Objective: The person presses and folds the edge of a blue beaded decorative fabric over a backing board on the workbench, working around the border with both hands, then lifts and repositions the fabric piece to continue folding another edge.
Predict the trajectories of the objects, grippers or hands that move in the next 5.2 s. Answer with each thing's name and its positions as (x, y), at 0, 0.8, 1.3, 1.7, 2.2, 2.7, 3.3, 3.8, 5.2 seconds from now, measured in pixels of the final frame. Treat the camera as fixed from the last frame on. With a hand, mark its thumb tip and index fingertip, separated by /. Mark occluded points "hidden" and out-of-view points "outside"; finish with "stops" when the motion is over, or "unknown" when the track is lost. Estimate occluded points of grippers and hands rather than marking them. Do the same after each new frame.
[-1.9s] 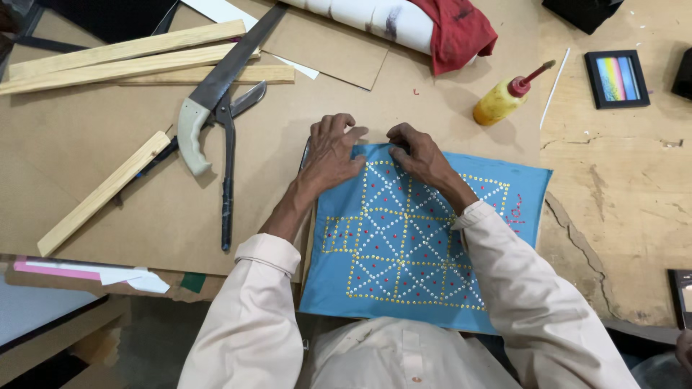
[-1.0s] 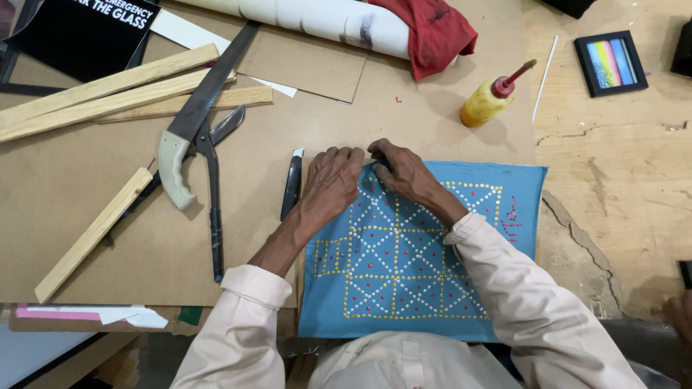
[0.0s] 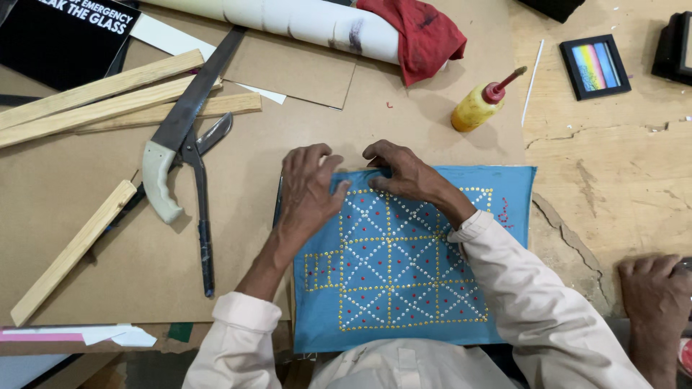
blue beaded fabric on backing board: (413, 263) (411, 253) (410, 252) (408, 251) (405, 252) stops
left hand: (344, 185)/(337, 163) (343, 171)/(336, 171) (340, 170)/(334, 169) (337, 169)/(335, 169) (334, 170)/(331, 169) (333, 170)/(328, 170) (335, 160)/(330, 140) (310, 184)/(308, 171) (311, 169)/(303, 173)
right hand: (373, 182)/(367, 155) (376, 174)/(374, 161) (370, 166)/(370, 162) (367, 169)/(359, 158) (359, 171)/(358, 164) (358, 166)/(361, 163) (345, 173)/(341, 149) (338, 176)/(328, 160) (334, 168)/(339, 166)

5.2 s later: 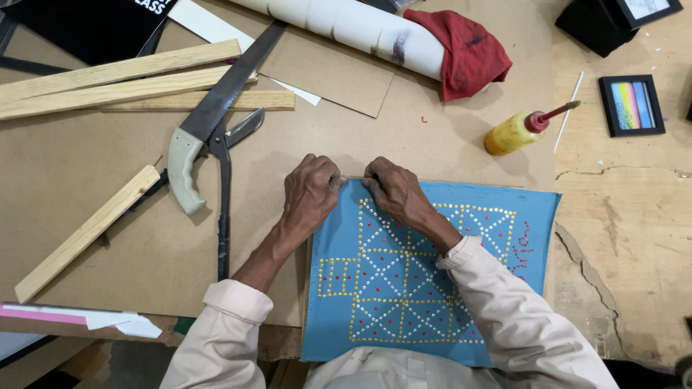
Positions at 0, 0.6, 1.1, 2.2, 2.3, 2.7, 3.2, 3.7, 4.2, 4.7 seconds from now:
left hand: (343, 178)/(335, 182) (341, 178)/(335, 181) (339, 177)/(334, 179) (327, 190)/(314, 173) (324, 187)/(313, 169) (320, 181)/(311, 176) (319, 175)/(306, 175) (321, 170)/(309, 168) (317, 157)/(318, 166) (316, 154)/(314, 177)
right hand: (367, 180)/(371, 178) (358, 183)/(361, 177) (355, 178)/(361, 170) (338, 184)/(340, 169) (338, 184)/(340, 169) (339, 184)/(341, 170) (339, 183)/(339, 173) (332, 178)/(343, 173) (332, 166)/(344, 171) (336, 169)/(341, 169)

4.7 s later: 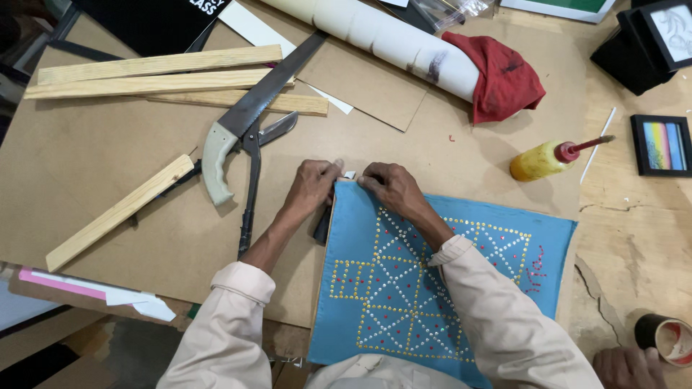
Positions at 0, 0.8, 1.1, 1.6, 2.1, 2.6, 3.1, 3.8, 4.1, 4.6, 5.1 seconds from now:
left hand: (343, 162)/(338, 184) (338, 189)/(335, 186) (341, 190)/(339, 185) (336, 182)/(334, 180) (336, 180)/(337, 176) (337, 182)/(335, 178) (335, 179)/(334, 177) (336, 173)/(330, 165) (337, 177)/(341, 183) (339, 172)/(338, 176) (339, 171)/(331, 190)
right hand: (361, 179)/(365, 179) (362, 189)/(364, 183) (362, 188)/(363, 183) (361, 189)/(362, 183) (358, 188)/(357, 180) (352, 186)/(355, 182) (349, 184)/(357, 182) (344, 178)/(349, 180) (344, 175)/(351, 182) (350, 182)/(363, 190) (352, 183)/(361, 190)

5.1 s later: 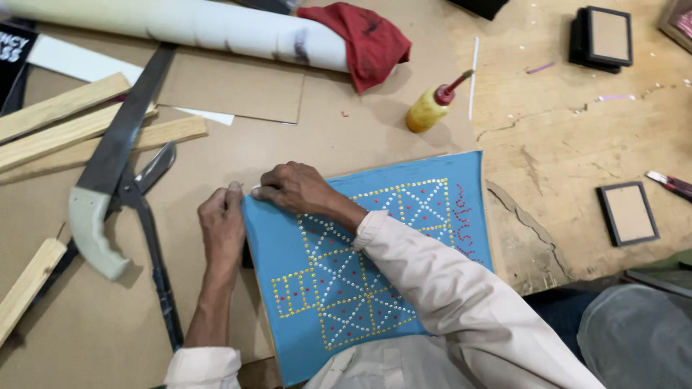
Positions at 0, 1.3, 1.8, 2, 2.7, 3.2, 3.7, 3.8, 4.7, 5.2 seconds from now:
blue beaded fabric on backing board: (373, 263) (388, 275) (400, 277) (432, 289) (455, 277) (438, 280) (456, 285) stops
left hand: (239, 185)/(239, 207) (250, 183)/(251, 210) (269, 136)/(266, 163) (450, 75)/(411, 105) outside/(640, 144) (572, 171)/(543, 147) (562, 174)/(570, 157) (563, 170)/(577, 160) (557, 166)/(564, 158) (558, 161)/(566, 158)
right hand: (255, 193)/(270, 195) (411, 255)/(430, 225) (528, 278)/(539, 255) (496, 296)/(507, 267) (598, 271)/(646, 236) (556, 221)/(581, 189) (593, 171)/(605, 155) (593, 175)/(606, 164) (593, 170)/(608, 161) (586, 170)/(600, 159)

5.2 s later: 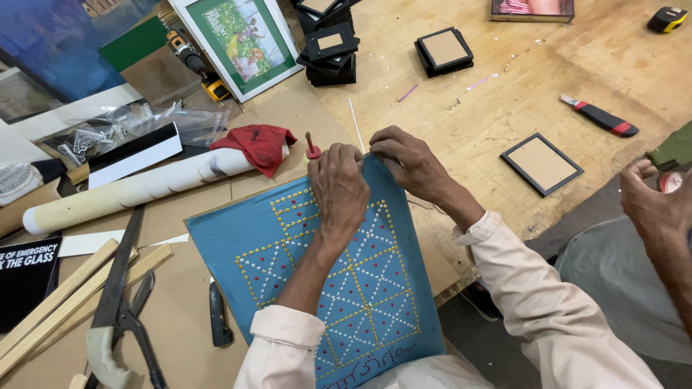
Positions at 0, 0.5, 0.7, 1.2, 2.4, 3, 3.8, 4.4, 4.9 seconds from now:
left hand: (358, 162)/(358, 158) (359, 160)/(361, 156) (359, 158)/(359, 153) (357, 155)/(355, 150) (323, 179)/(326, 168) (323, 179)/(326, 164) (323, 179)/(322, 160) (318, 180)/(317, 158) (316, 180)/(319, 156)
right hand: (380, 158)/(375, 148) (382, 158)/(375, 148) (381, 155)/(376, 147) (377, 152)/(376, 138) (353, 172)/(344, 163) (351, 172)/(345, 162) (351, 167)/(344, 152) (346, 164)/(333, 141) (353, 170)/(335, 155)

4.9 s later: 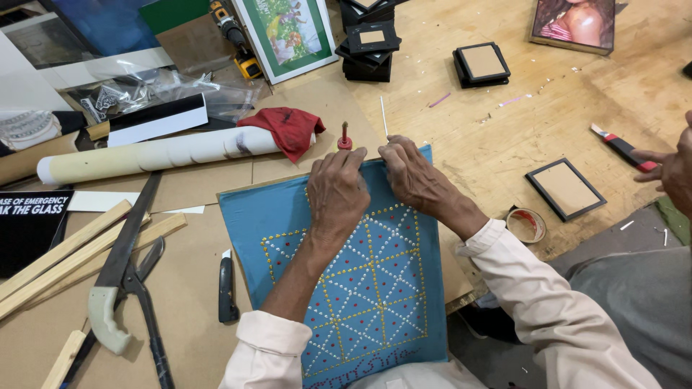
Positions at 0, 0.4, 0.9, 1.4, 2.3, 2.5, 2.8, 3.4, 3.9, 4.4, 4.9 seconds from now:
blue beaded fabric on backing board: (345, 279) (345, 277) (343, 279) (346, 281) (367, 263) (363, 264) (352, 276) (337, 277) (335, 281) stops
left hand: (355, 172)/(362, 148) (365, 175)/(379, 161) (366, 168)/(374, 161) (370, 166)/(370, 164) (369, 154)/(365, 149) (368, 155)/(361, 152) (373, 160)/(361, 154) (366, 164)/(352, 163) (336, 159)/(327, 158) (322, 179)/(324, 167) (324, 179)/(324, 175)
right hand: (392, 167)/(382, 149) (391, 168)/(385, 157) (393, 169)/(387, 158) (395, 168)/(389, 152) (381, 156)/(382, 149) (384, 153)/(385, 140) (381, 155)/(380, 145) (390, 175)/(401, 152) (367, 180)/(356, 155) (347, 179)/(341, 164) (347, 175)/(345, 168)

